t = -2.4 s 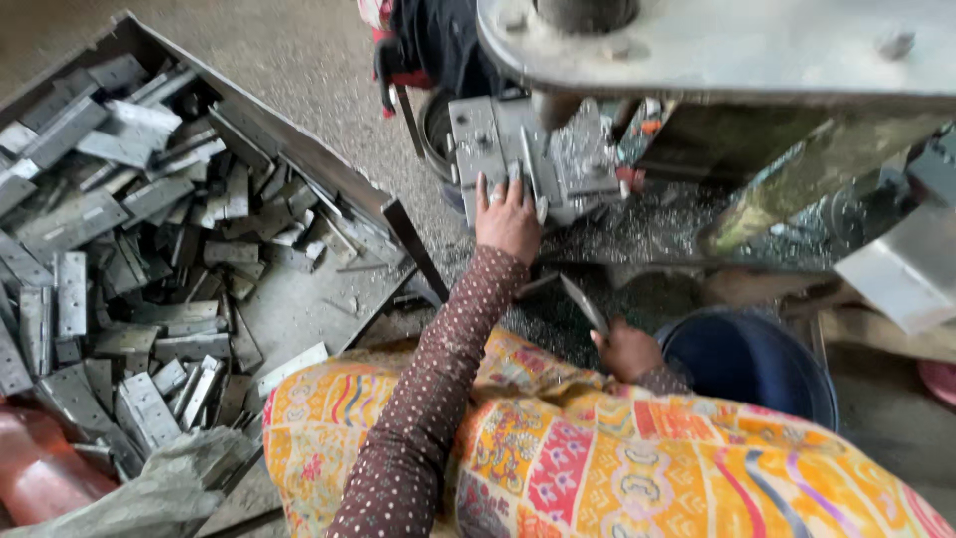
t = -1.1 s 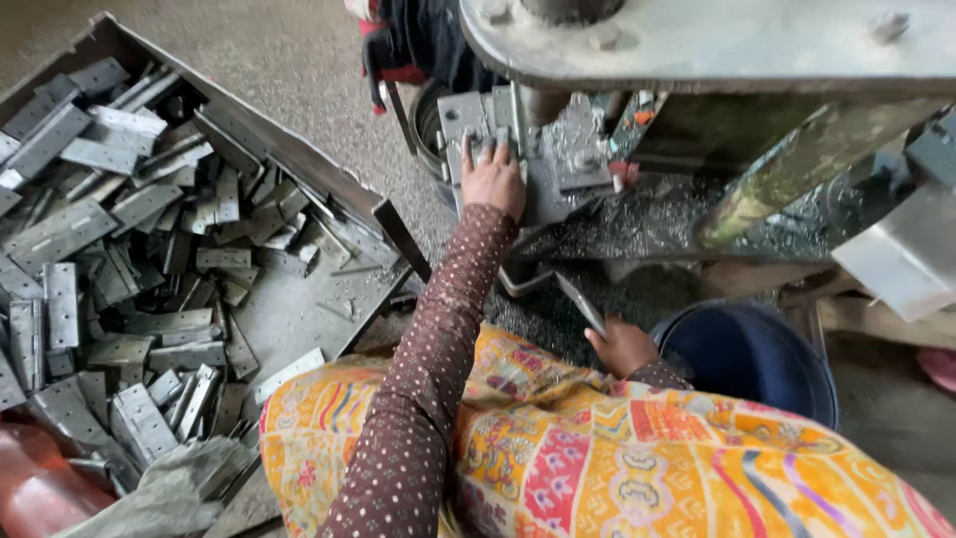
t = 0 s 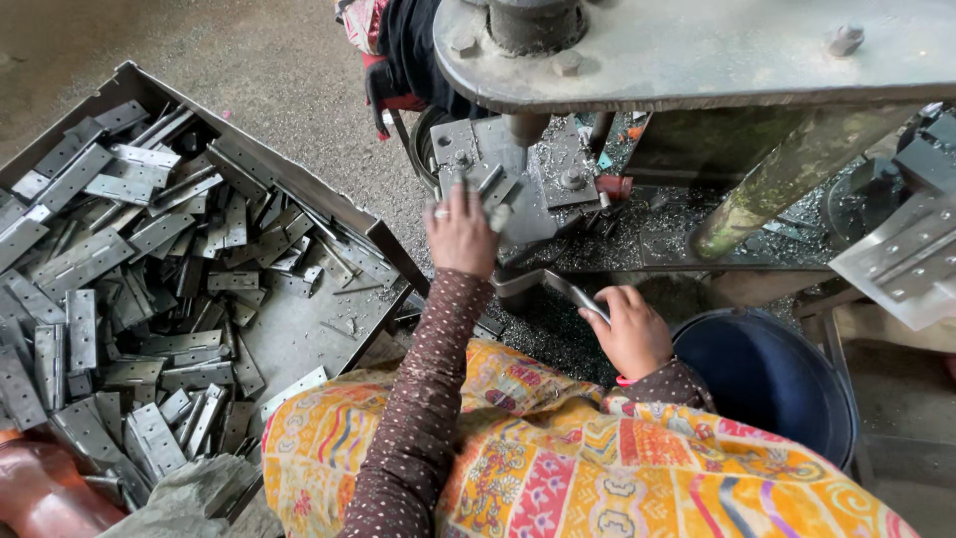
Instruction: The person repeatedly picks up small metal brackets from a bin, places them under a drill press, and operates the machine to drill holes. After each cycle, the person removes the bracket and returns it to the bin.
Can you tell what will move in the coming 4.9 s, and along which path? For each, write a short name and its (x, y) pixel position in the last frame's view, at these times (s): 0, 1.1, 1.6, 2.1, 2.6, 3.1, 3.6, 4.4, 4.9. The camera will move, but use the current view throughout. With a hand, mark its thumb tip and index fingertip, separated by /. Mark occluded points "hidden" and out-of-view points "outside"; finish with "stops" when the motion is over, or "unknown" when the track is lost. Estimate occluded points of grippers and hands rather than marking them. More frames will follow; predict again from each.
bent metal drill press lever: (575, 294) (572, 293) (574, 312) (577, 327) (576, 323) (589, 300) (592, 306) (583, 297) (580, 294)
steel hinge bracket: (491, 187) (508, 176) (506, 180) (509, 167) (494, 150) (480, 147) stops
left hand: (485, 225)/(473, 181) (517, 224)/(514, 199) (517, 231)/(512, 218) (517, 231)/(518, 214) (504, 221)/(514, 199) (355, 254)/(340, 249) (329, 227)/(339, 235) (340, 310)/(334, 289) (319, 298)/(314, 286)
right hand: (582, 310)/(600, 297) (582, 330)/(609, 325) (581, 344)/(607, 338) (582, 355)/(605, 355) (583, 346)/(607, 348) (603, 335)/(634, 330) (609, 340)/(636, 333) (597, 330)/(626, 323) (597, 330)/(623, 321)

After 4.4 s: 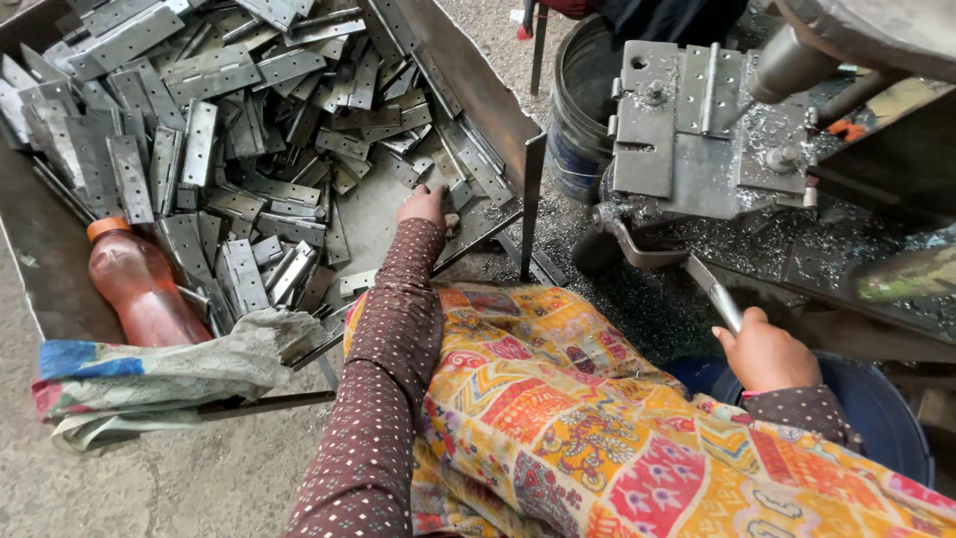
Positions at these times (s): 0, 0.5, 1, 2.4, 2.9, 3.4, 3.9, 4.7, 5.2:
bent metal drill press lever: (714, 291) (713, 288) (696, 290) (693, 288) (685, 302) (681, 310) (675, 313) (682, 302) (704, 275)
steel hinge bracket: (447, 185) (442, 199) (487, 167) (699, 138) (688, 140) (688, 127) (697, 118) (700, 96) (691, 187)
left hand: (440, 217)/(440, 192) (418, 197)/(417, 182) (468, 185)/(453, 156) (686, 188)/(690, 154) (674, 194)/(677, 169) (673, 182)/(673, 163) (676, 179)/(678, 158) (676, 147)/(675, 138) (663, 210)/(672, 197)
right hand: (718, 330)/(752, 334) (719, 330)/(750, 331) (701, 332)/(728, 332) (696, 335)/(721, 335) (685, 337)/(710, 339) (682, 345)/(708, 346) (671, 353)/(692, 359) (681, 334)/(703, 341) (718, 297)/(743, 292)

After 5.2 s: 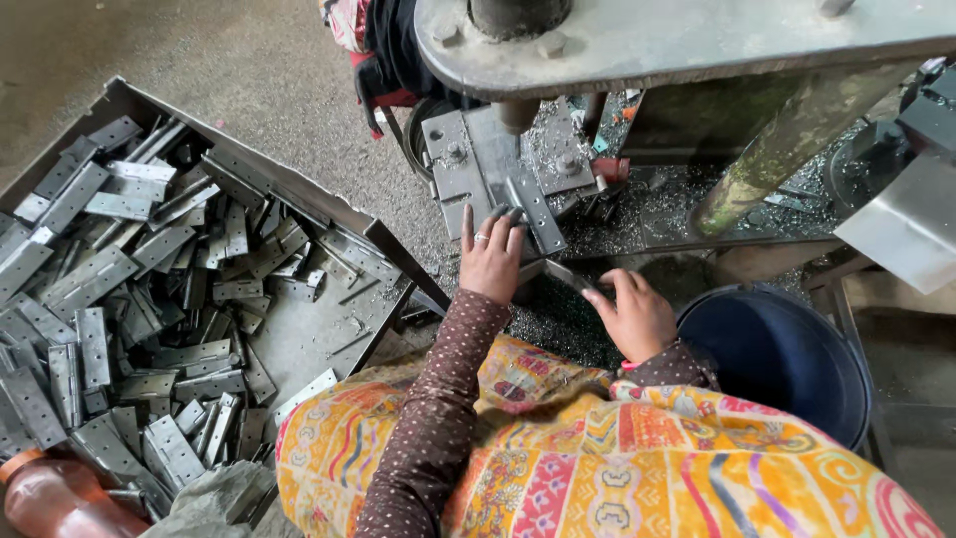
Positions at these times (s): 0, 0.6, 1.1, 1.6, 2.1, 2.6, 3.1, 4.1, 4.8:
bent metal drill press lever: (571, 278) (573, 282) (581, 293) (580, 287) (580, 308) (583, 301) (584, 310) (595, 291) (601, 293)
steel hinge bracket: (526, 212) (491, 185) (516, 185) (511, 177) (505, 172) (503, 150) (501, 138) (493, 139) (493, 139)
left hand: (514, 239)/(516, 226) (484, 206)/(458, 177) (538, 223)/(516, 197) (525, 228)/(514, 204) (520, 229)/(515, 206) (515, 211)/(513, 196) (505, 189)/(506, 177) (314, 287)/(291, 272) (332, 239)/(319, 231)
right hand: (589, 292)/(608, 279) (583, 305)/(605, 297) (593, 327)/(620, 321) (592, 324)/(616, 317) (590, 339)/(612, 330) (592, 340)/(613, 338) (591, 336)/(615, 331) (616, 325)/(645, 318) (623, 329)/(650, 322)

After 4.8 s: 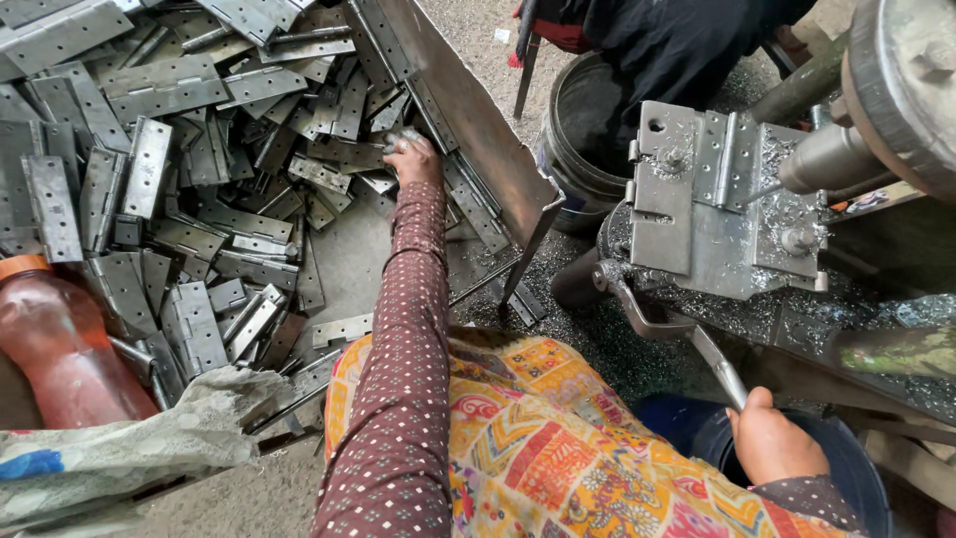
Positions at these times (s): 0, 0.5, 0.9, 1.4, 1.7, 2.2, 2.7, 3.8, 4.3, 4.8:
bent metal drill press lever: (717, 363) (711, 351) (698, 354) (700, 356) (701, 357) (704, 361) (694, 363) (681, 372) (693, 354) (692, 360)
tarnished steel hinge bracket: (358, 154) (398, 192) (450, 273) (672, 241) (708, 259) (753, 270) (757, 232) (731, 217) (740, 206) (743, 196)
left hand: (423, 153)/(411, 137) (429, 202)/(423, 199) (387, 267)/(378, 240) (602, 256)/(578, 218) (623, 249)/(628, 197) (703, 314)/(706, 260) (692, 279)/(699, 231) (682, 257)/(693, 226) (693, 250)/(692, 226) (684, 248)/(685, 231)
right hand: (729, 412)/(760, 418) (722, 400)/(750, 400) (712, 400)/(732, 399) (713, 399)/(731, 399) (709, 405)/(733, 400) (710, 411)/(740, 403) (690, 406)/(709, 409) (684, 405)/(703, 411) (692, 398)/(716, 399) (691, 400)/(715, 402)

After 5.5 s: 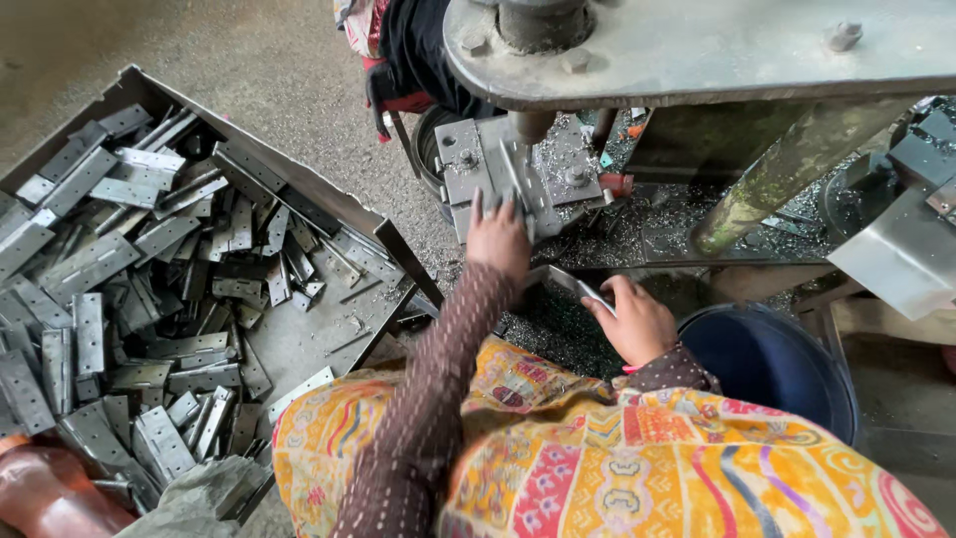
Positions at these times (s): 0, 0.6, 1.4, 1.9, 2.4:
bent metal drill press lever: (577, 287) (570, 286) (571, 288) (571, 301) (570, 319)
tarnished steel hinge bracket: (514, 176) (495, 196) (522, 209) (514, 192) (509, 198)
left hand: (531, 248)/(522, 217) (514, 209)/(515, 196) (536, 256)/(515, 217) (522, 235)/(512, 216) (520, 242)/(509, 218)
right hand: (589, 303)/(610, 292) (590, 299)/(606, 292) (585, 306)/(603, 296) (583, 335)/(608, 325) (575, 347)/(597, 345)

